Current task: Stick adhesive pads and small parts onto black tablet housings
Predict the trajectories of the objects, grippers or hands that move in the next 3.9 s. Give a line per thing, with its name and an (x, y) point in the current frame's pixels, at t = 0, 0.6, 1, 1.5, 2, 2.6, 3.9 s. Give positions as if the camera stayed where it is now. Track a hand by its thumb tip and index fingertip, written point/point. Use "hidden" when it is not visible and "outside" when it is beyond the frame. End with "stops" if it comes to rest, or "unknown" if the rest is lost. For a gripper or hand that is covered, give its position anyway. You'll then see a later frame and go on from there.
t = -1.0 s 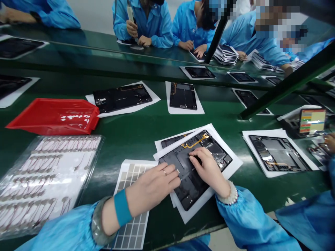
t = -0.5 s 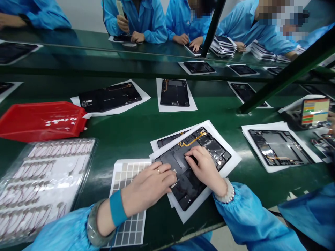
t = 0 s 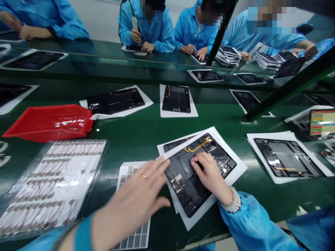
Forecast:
red plastic bin: (51, 123) (25, 122) (58, 116) (88, 118) stops
sheet of grey adhesive pads: (132, 206) (132, 206) (132, 206) (132, 206) (132, 206) (127, 214) (140, 209)
black tablet housing on white sheet: (176, 99) (176, 99) (154, 92) (189, 104) (196, 176) (195, 167) (195, 167)
left hand: (164, 189)/(161, 175) (56, 132)/(65, 130) (60, 136)/(78, 130) (100, 140)/(112, 127) (130, 181)/(129, 155) (124, 178)/(126, 182) (165, 189)/(175, 186)
right hand: (194, 162)/(191, 163) (187, 107)/(190, 108) (177, 103)/(180, 105) (210, 119)/(210, 116) (212, 208)/(213, 215) (121, 178)/(120, 176) (180, 171)/(181, 177)

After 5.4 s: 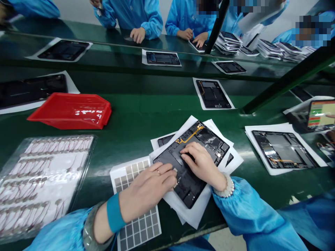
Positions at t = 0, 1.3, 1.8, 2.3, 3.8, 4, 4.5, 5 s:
sheet of grey adhesive pads: (136, 204) (136, 204) (136, 204) (140, 202) (121, 206) stops
black tablet housing on white sheet: (213, 94) (203, 94) (203, 86) (221, 157) (190, 172) stops
small grey adhesive pad: hidden hidden hidden hidden (156, 166) (171, 173) stops
left hand: (174, 184)/(172, 184) (177, 180)/(174, 178) (170, 182)/(173, 174) (130, 180)/(127, 155) (120, 179)/(122, 161) (150, 187)/(163, 179) (161, 202)/(171, 192) (159, 199)/(170, 189)
right hand: (184, 154)/(181, 155) (219, 100)/(221, 101) (216, 86)/(216, 85) (227, 198)/(224, 176) (154, 167)/(157, 175) (175, 166)/(178, 174) (173, 170)/(174, 176) (172, 171)/(173, 176)

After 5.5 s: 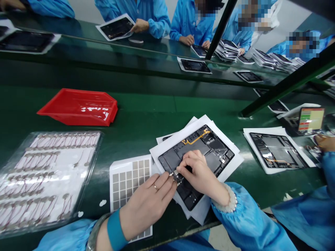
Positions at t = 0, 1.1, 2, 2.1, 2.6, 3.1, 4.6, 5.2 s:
left hand: (169, 192)/(177, 184) (178, 183)/(177, 183) (176, 187)/(173, 176) (179, 197)/(176, 182) (168, 187)/(170, 188) (177, 185)/(177, 182) (79, 161)/(74, 160) (25, 216)/(50, 198)
right hand: (178, 167)/(180, 172) (190, 153)/(187, 153) (189, 154)/(187, 156) (189, 154)/(187, 156) (189, 154)/(186, 156) (188, 154)/(187, 157) (133, 184)/(137, 183) (6, 199)/(44, 202)

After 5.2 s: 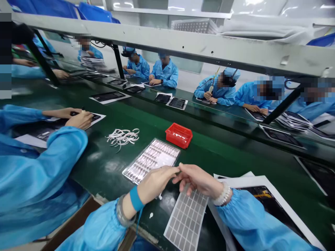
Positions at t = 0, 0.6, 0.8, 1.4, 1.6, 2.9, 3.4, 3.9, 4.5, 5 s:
black tablet housing on white sheet: (262, 216) (262, 216) (262, 216) (262, 216) (262, 216) (241, 216) (254, 171) (216, 137) stops
small round part with wires: (177, 169) (170, 169) (171, 171) (233, 221) hidden hidden hidden hidden hidden hidden
small grey adhesive pad: (237, 211) (237, 211) (237, 211) (237, 211) (237, 211) (237, 211) (256, 183) hidden hidden hidden
left hand: (173, 174)/(179, 172) (168, 170)/(171, 171) (164, 166)/(168, 167) (233, 223)/(232, 234) (249, 249)/(257, 228) unknown
right hand: (177, 163)/(174, 173) (173, 172)/(168, 176) (175, 173)/(173, 177) (237, 223)/(235, 229) (286, 234)/(283, 245) (301, 213)/(297, 218) (315, 165)/(309, 163) (251, 146)/(251, 146) (213, 180)/(210, 184) (188, 183)/(186, 187)

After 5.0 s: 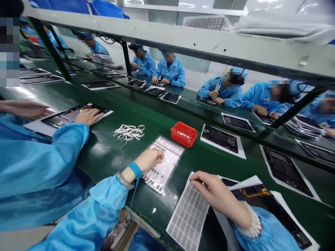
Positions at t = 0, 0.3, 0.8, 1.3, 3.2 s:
black tablet housing on white sheet: (256, 216) (256, 216) (256, 216) (256, 216) (241, 213)
left hand: (165, 159)/(161, 159) (164, 159)/(162, 158) (166, 169)/(168, 174) (164, 173)/(169, 170) unknown
right hand: (192, 182)/(190, 186) (182, 184)/(180, 188) (169, 167)/(167, 174) (166, 171)/(166, 180) (289, 235)/(291, 238)

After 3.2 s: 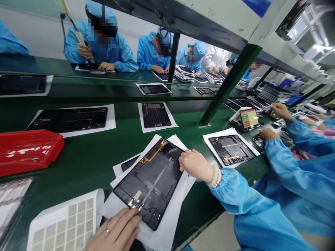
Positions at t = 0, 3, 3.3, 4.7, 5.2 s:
sheet of grey adhesive pads: (65, 227) (65, 227) (65, 227) outside (79, 248)
black tablet housing on white sheet: (151, 182) outside stops
black tablet housing on white sheet: (155, 115) (131, 117) (127, 114) (155, 175) (155, 175)
right hand: (180, 167)/(182, 167) (141, 115)/(144, 114) (135, 112)/(138, 108) (67, 209)/(75, 211) (149, 182)/(151, 188)

